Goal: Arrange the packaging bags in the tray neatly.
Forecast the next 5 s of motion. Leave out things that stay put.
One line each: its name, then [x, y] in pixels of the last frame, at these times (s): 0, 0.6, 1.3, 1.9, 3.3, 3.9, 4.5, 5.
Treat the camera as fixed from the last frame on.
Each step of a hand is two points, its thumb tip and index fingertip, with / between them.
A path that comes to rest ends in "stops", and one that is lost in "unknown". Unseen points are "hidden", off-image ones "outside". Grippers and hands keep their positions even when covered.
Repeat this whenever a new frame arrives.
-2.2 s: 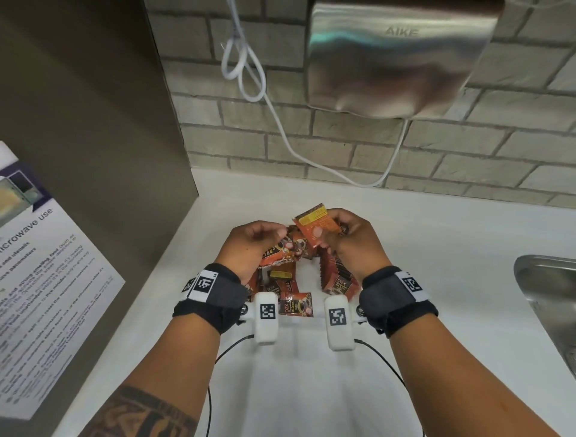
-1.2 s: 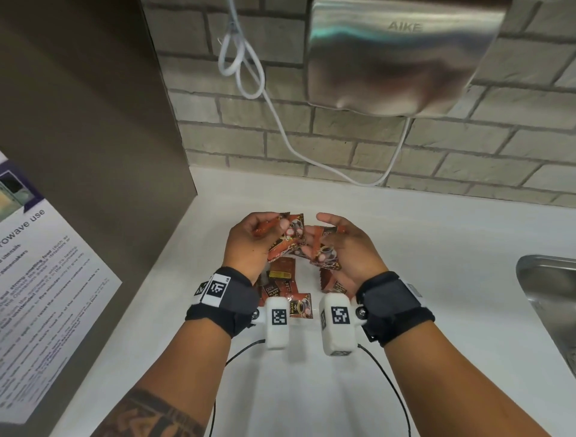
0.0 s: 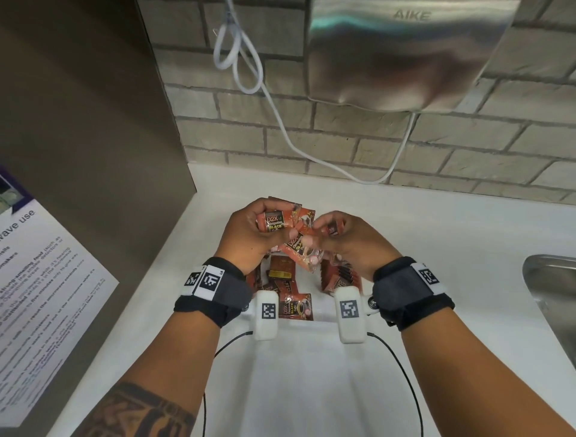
bunch of orange coffee sachets: [290, 231] [288, 229] [293, 233] [291, 244] [316, 237] [298, 221] [287, 219] [247, 226]
left hand: [294, 232]/[288, 208] [302, 239]/[292, 212] [284, 236]/[289, 210] [299, 239]/[290, 213] [326, 255]/[343, 203] [311, 205]/[327, 197] [300, 212]/[316, 206] [258, 219]/[270, 204]
right hand: [305, 239]/[313, 230] [298, 222]/[306, 218] [316, 212]/[318, 203] [292, 258]/[297, 232] [301, 230]/[296, 226] [287, 222]/[285, 207] [286, 222]/[304, 200] [276, 268]/[282, 277]

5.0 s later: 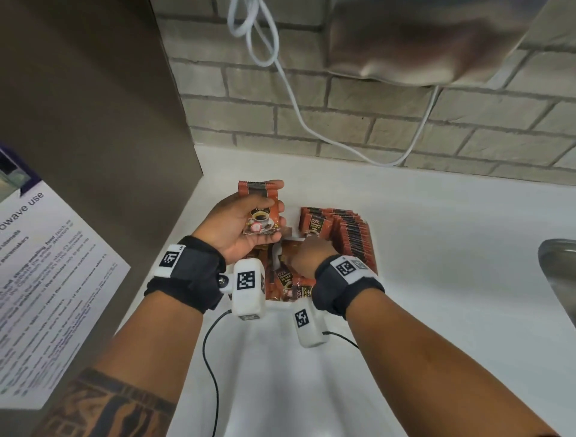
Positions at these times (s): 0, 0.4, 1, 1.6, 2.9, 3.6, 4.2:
bunch of orange coffee sachets: [261, 209] [245, 217] [255, 228] [292, 227] [279, 235] hidden hidden
orange coffee sachet: hidden hidden [298, 220] [321, 227] [322, 218] [315, 228] [316, 228]
left hand: [272, 202]/[284, 187] [256, 210]/[267, 197] [273, 211]/[279, 215] [315, 236]/[320, 218] [294, 251]/[297, 236] [317, 263]/[309, 260] [320, 262]/[312, 258]
right hand: [289, 253]/[295, 262] [277, 263]/[291, 255] [300, 227]/[302, 227] [326, 213]/[324, 198] [335, 202]/[327, 202] [325, 215]/[322, 222] [329, 217]/[322, 220]

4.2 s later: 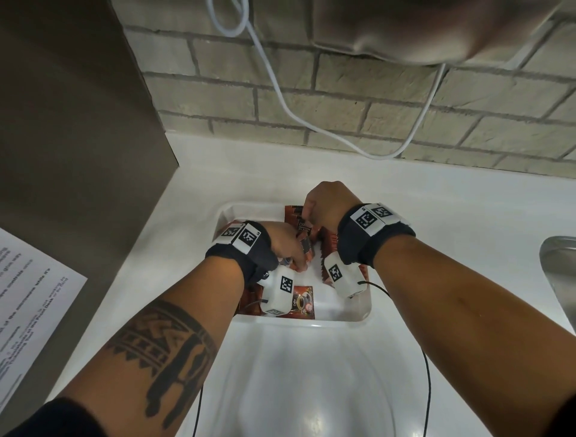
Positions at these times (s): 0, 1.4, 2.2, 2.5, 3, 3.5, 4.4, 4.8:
bunch of orange coffee sachets: hidden [268, 228] [292, 265] stops
left hand: [307, 268]/[298, 262] [296, 248]/[291, 238] [315, 266]/[299, 262] [316, 264]/[300, 260] [317, 262]/[302, 257] [315, 265]/[298, 264] [317, 261]/[297, 261] [313, 262]/[301, 264]
right hand: [317, 217]/[310, 220] [322, 204]/[316, 208] [320, 222]/[316, 231] [321, 224]/[315, 231] [321, 222]/[319, 223] [324, 210]/[318, 211] [330, 218]/[321, 225] [326, 221]/[321, 226]

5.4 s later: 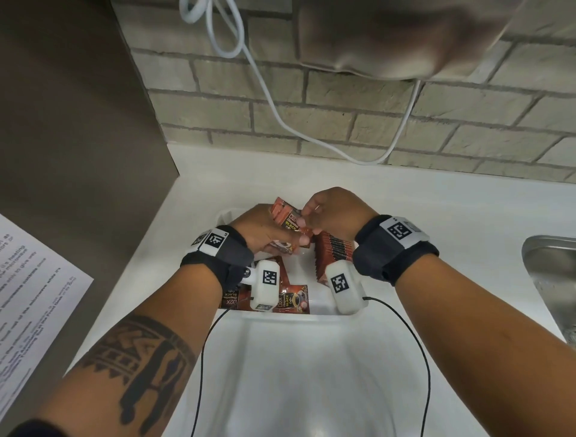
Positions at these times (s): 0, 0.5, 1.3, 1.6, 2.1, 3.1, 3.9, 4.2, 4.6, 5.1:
bunch of orange coffee sachets: [283, 223] [268, 200] [288, 269] [288, 266] [285, 267] [284, 227] [279, 271] [284, 269] stops
orange coffee sachet: [293, 222] [292, 199] [299, 234] [300, 234] [299, 234] hidden hidden hidden hidden hidden
orange coffee sachet: hidden hidden hidden hidden hidden [293, 222] [302, 240] stops
left hand: [307, 244]/[304, 229] [295, 220]/[293, 203] [308, 267]/[293, 264] [308, 263]/[295, 259] [309, 261]/[295, 256] [303, 244]/[305, 233] [300, 265]/[282, 266] [305, 261]/[284, 261] [307, 260]/[289, 262] [305, 259]/[290, 259]
right hand: [298, 222]/[303, 220] [301, 188]/[302, 189] [310, 226]/[309, 233] [312, 229]/[309, 237] [315, 226]/[304, 234] [303, 226]/[305, 219] [314, 224]/[319, 233] [315, 224]/[318, 230] [310, 228]/[307, 231] [320, 223]/[315, 229]

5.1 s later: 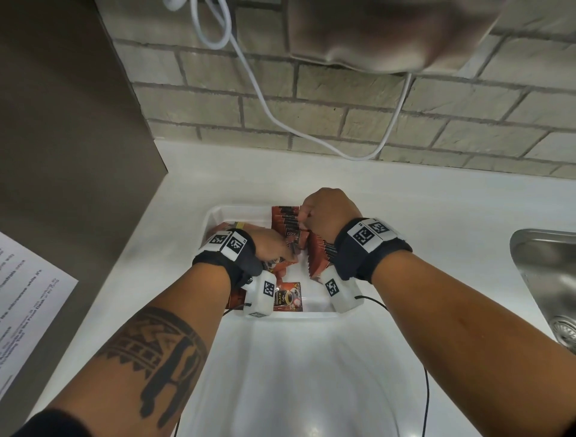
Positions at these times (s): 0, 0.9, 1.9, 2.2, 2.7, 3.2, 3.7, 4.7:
bunch of orange coffee sachets: [276, 265] [277, 265] [256, 251] [272, 266] [275, 263] [276, 263] [275, 264] [264, 232]
left hand: [298, 256]/[283, 256] [299, 255]/[287, 264] [260, 263]/[266, 254] [288, 261]/[278, 267] [290, 257]/[281, 264] [292, 255]/[285, 263] [292, 258]/[287, 260] [285, 256]/[285, 242]
right hand: [312, 219]/[308, 226] [310, 228]/[306, 231] [316, 217]/[307, 226] [309, 223]/[305, 233] [304, 228]/[303, 235] [305, 234]/[301, 233] [310, 229]/[303, 231] [304, 207]/[302, 208]

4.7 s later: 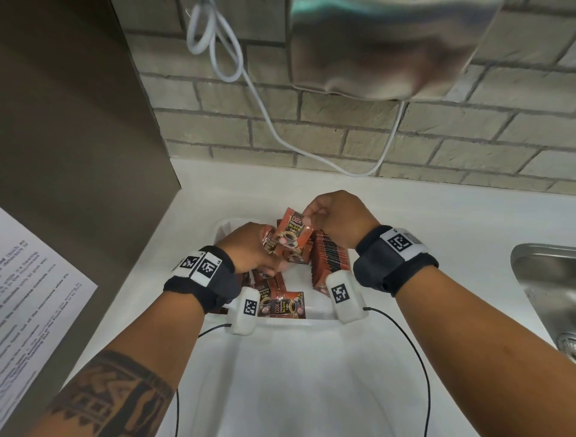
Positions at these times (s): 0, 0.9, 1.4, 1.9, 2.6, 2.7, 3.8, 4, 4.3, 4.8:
bunch of orange coffee sachets: [269, 242] [283, 280] [284, 280] [281, 279] hidden hidden hidden hidden hidden hidden
orange coffee sachet: [293, 230] [298, 248] [298, 248] [298, 248] hidden hidden hidden hidden hidden hidden
orange coffee sachet: hidden hidden hidden hidden [292, 228] [296, 232] [298, 252] stops
left hand: [289, 265]/[288, 252] [307, 276]/[293, 278] [309, 276]/[295, 276] [304, 274]/[297, 279] [298, 252]/[300, 240] [294, 265]/[285, 260] [292, 278]/[296, 277] [292, 278]/[294, 275] [299, 274]/[301, 272] [297, 273]/[299, 275]
right hand: [307, 219]/[304, 221] [306, 239]/[303, 243] [306, 243]/[306, 240] [315, 238]/[303, 242] [299, 215]/[302, 218] [305, 216]/[305, 220] [310, 247]/[302, 254] [308, 247]/[299, 248] [309, 241]/[301, 247] [308, 242]/[302, 245]

